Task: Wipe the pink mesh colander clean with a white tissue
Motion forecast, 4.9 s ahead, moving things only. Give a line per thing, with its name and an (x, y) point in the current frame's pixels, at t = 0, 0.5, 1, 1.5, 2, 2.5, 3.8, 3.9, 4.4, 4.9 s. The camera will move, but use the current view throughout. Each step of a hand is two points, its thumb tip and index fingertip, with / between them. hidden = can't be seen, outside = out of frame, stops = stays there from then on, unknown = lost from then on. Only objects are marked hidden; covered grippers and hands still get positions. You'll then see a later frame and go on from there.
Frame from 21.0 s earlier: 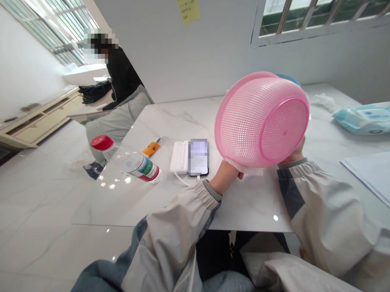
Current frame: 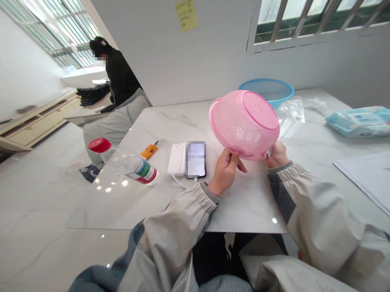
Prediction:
pink mesh colander: (244, 125) (249, 123) (239, 119) (243, 118) (244, 118) (246, 120) (250, 119) (248, 120) (249, 117) (248, 120)
left hand: (239, 150)/(240, 155) (252, 156)/(252, 156) (250, 154)/(251, 152) (254, 155)/(256, 156) (232, 145)/(234, 152) (257, 160)/(258, 157) (257, 160)/(258, 158) (258, 161)/(260, 159) (242, 150)/(244, 157) (229, 145)/(236, 155)
right hand: (263, 137)/(265, 133) (267, 135)/(270, 134) (265, 131)/(257, 126) (257, 136)/(263, 140) (260, 137)/(260, 134) (259, 137)/(269, 145) (262, 144)/(267, 145) (261, 146)/(265, 145) (261, 139)/(264, 144) unknown

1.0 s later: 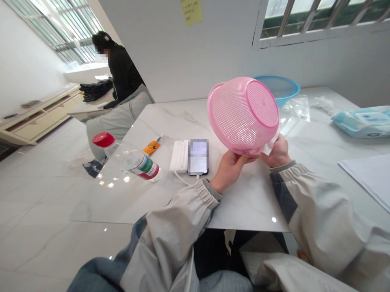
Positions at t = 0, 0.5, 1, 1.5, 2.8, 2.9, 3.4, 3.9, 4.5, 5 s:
pink mesh colander: (243, 116) (247, 116) (248, 116) (250, 117) (254, 116) (252, 118) (253, 114) (252, 118) (253, 115) (254, 112)
left hand: (253, 152)/(254, 150) (257, 154)/(259, 155) (236, 143)/(237, 150) (260, 159)/(261, 156) (260, 159)/(261, 157) (261, 160)/(263, 158) (245, 148)/(246, 155) (232, 143)/(238, 152) (258, 159)/(259, 158) (241, 145)/(243, 150)
right hand: (268, 129)/(261, 124) (260, 135)/(267, 138) (263, 135)/(263, 133) (262, 135)/(273, 143) (265, 143)/(271, 143) (264, 145)/(269, 143) (264, 138)/(268, 142) unknown

